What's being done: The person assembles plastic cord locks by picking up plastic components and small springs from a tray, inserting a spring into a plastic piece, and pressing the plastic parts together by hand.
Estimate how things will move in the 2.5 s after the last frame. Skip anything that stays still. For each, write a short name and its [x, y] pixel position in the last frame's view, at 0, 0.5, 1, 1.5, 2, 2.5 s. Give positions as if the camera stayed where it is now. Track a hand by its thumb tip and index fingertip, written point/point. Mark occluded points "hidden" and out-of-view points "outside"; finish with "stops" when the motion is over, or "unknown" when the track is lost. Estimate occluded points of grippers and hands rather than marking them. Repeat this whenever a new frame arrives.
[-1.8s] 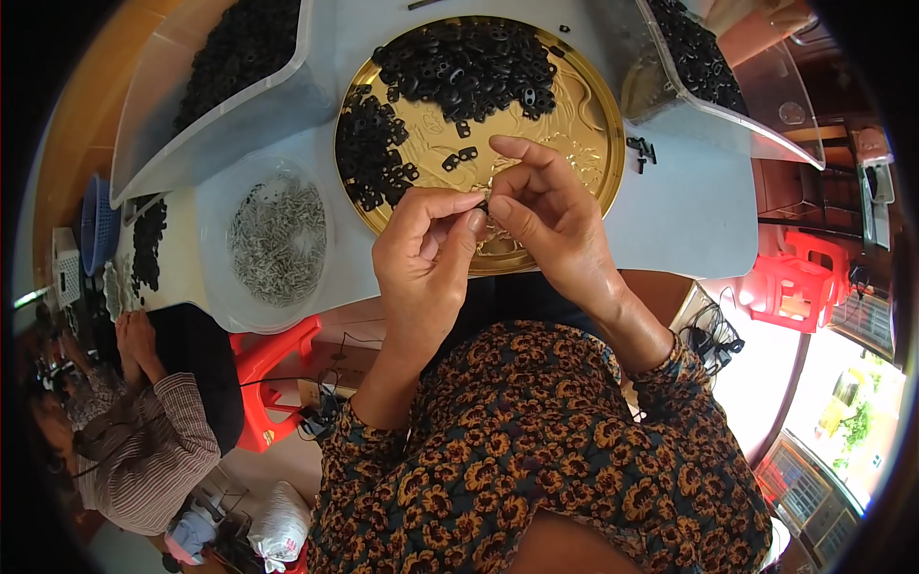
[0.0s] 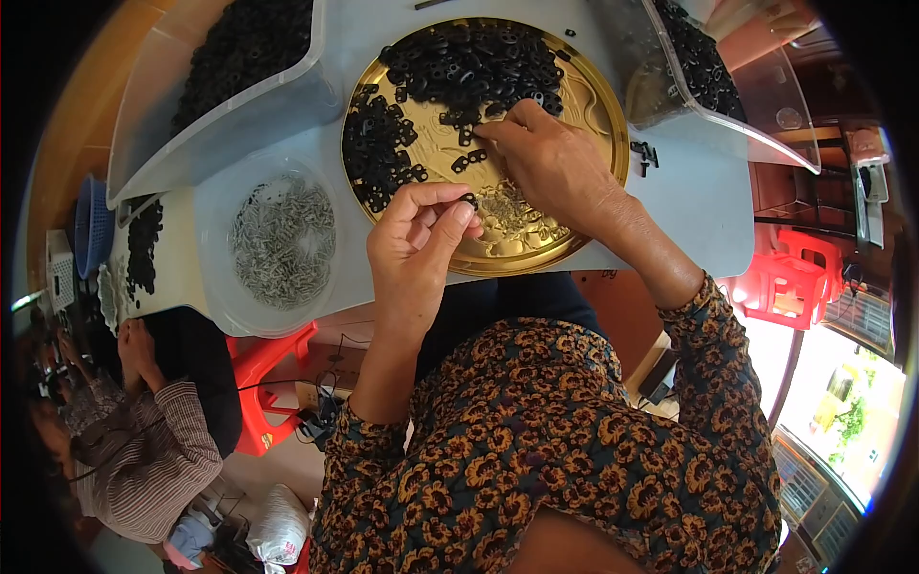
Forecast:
small black cord lock plunger: [470, 199] [465, 201] [462, 201] [460, 197] [460, 168] [473, 176]
black oval cord lock housing: hidden hidden [491, 127] [494, 128] [495, 137] [501, 158]
left hand: [465, 209]/[464, 191] [462, 211]/[461, 193] [459, 211]/[458, 193] [458, 206]/[454, 186] [449, 179]/[451, 162] [462, 184]/[461, 164]
right hand: [515, 153]/[493, 126] [506, 141]/[487, 119] [513, 134]/[503, 115] [496, 133]/[501, 122] [515, 142]/[498, 122] [520, 167]/[508, 148]

